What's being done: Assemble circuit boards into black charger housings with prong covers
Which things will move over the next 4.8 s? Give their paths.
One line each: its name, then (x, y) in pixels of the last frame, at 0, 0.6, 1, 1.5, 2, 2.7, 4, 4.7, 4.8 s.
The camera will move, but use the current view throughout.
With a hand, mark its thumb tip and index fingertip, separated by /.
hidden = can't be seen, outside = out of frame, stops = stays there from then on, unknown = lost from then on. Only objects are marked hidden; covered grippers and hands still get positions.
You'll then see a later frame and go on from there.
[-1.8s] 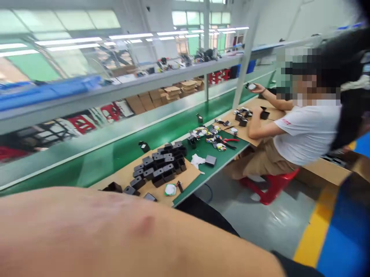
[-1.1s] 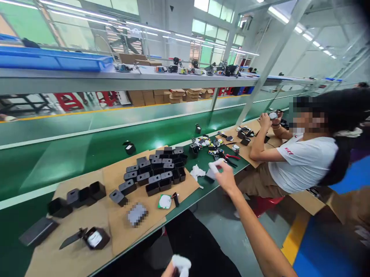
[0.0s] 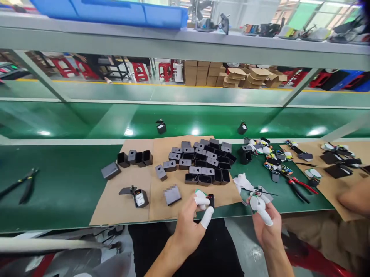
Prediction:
black charger housing: (191, 178) (186, 197) (172, 223) (161, 234) (174, 266) (168, 258) (163, 268) (161, 269) (160, 270)
green circuit board with prong cover: (258, 199) (240, 204) (195, 217) (190, 233) outside outside outside outside outside
left hand: (207, 205)/(208, 205) (188, 195)/(184, 201) (176, 222)/(162, 218) (157, 256)/(158, 225) outside/(160, 255) outside/(152, 246) outside/(166, 240) outside/(163, 245) outside/(163, 245)
right hand: (258, 205)/(256, 195) (232, 213)/(235, 195) (193, 237)/(193, 200) (194, 260)/(191, 217) outside/(189, 260) outside/(196, 261) outside outside outside

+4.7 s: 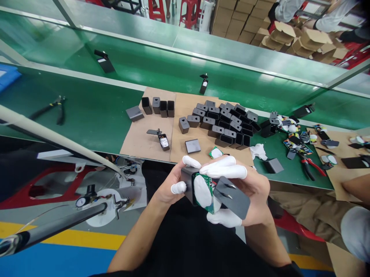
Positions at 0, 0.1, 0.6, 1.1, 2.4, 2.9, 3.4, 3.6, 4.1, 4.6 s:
black charger housing: (189, 184) (189, 184) (193, 183) (191, 184) (191, 182) (192, 181) (194, 179) (194, 177) (196, 173) (200, 168)
green circuit board with prong cover: (212, 193) (209, 193) (220, 193) (215, 193) (210, 190) (207, 189) (204, 180) (200, 171) (200, 161) (194, 151)
left hand: (183, 189)/(195, 168) (184, 189)/(195, 168) (184, 181)/(195, 167) (184, 185)/(195, 168) (185, 184)/(195, 169) (187, 182)/(199, 167) (187, 175)/(202, 165) (188, 171)/(204, 171) (187, 174)/(185, 159) (204, 190)/(190, 154)
right hand: (203, 223)/(211, 177) (202, 222)/(210, 177) (212, 220)/(221, 174) (209, 234)/(217, 176) (203, 214)/(210, 174) (198, 215)/(206, 174) (192, 203)/(197, 166) (191, 198)/(197, 158) (191, 188)/(200, 155) (213, 169)/(205, 152)

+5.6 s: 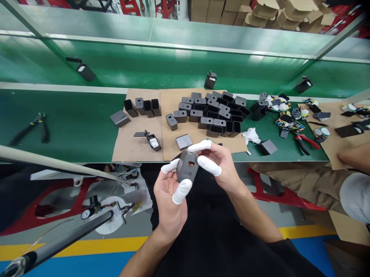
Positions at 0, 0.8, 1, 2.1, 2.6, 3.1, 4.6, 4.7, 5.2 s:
black charger housing: (187, 168) (188, 168) (189, 165) (188, 160) (199, 191) (199, 198) (187, 164) (186, 164) (176, 149)
green circuit board with prong cover: (191, 163) (191, 164) (192, 161) hidden (197, 177) (197, 183) hidden hidden (167, 144)
left hand: (189, 176)/(178, 166) (183, 177)/(178, 160) (189, 172)/(181, 159) (195, 173)/(184, 155) unknown
right hand: (195, 159)/(191, 152) (194, 161)/(196, 151) (196, 157)/(192, 148) (195, 169)/(197, 147) (206, 196)/(212, 169) (209, 200)/(209, 174) (190, 155)/(195, 160) (188, 151)/(194, 160) (178, 152)/(181, 141)

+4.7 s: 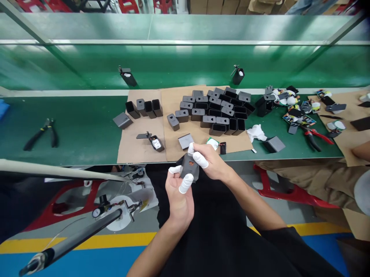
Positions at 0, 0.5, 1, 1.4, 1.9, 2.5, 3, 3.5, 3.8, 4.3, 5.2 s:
black charger housing: (188, 165) (178, 150) (177, 151) (176, 153) (174, 154) (176, 154) (178, 153) (180, 150) (174, 150) (176, 150) (174, 176)
green circuit board with prong cover: hidden (169, 145) (181, 145) (177, 148) (175, 148) (178, 148) (178, 147) (180, 146) (174, 146) (177, 146) (173, 168)
left hand: (188, 172)/(182, 168) (185, 157)/(172, 155) (181, 156)/(171, 151) (176, 159)/(166, 146) (175, 160)/(171, 148) (175, 160)/(172, 152) (178, 158)/(173, 154) (170, 163)/(162, 159) (150, 167)/(145, 165) (124, 142)/(126, 140) (177, 179)/(171, 171)
right hand: (190, 153)/(196, 161) (180, 153)/(183, 142) (177, 153)/(179, 144) (175, 158)/(177, 152) (176, 158)/(175, 153) (178, 158)/(176, 152) (179, 157)/(176, 151) (183, 154)/(176, 150) (176, 155)/(168, 151) (176, 156)/(171, 151) (183, 181)/(177, 169)

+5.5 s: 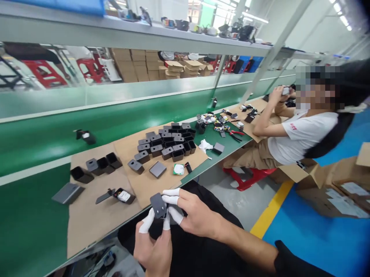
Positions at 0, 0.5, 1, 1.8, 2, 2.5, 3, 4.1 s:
black charger housing: (161, 211) (190, 222) (201, 252) (181, 240) (171, 230) (151, 200) (159, 205) (204, 160)
green circuit board with prong cover: (158, 205) (185, 215) (196, 243) (176, 227) (168, 220) (150, 192) (158, 196) (205, 155)
left hand: (162, 214)/(153, 213) (191, 223)/(182, 225) (199, 251)/(193, 264) (185, 245)/(172, 237) (173, 236)/(163, 224) (156, 206)/(147, 199) (162, 208)/(156, 200) (184, 218)/(180, 218)
right hand: (171, 209)/(161, 198) (199, 231)/(200, 207) (214, 271)/(226, 249) (196, 255)/(192, 233) (179, 241)/(174, 221) (156, 204)/(153, 188) (163, 210)/(157, 197) (206, 163)/(205, 158)

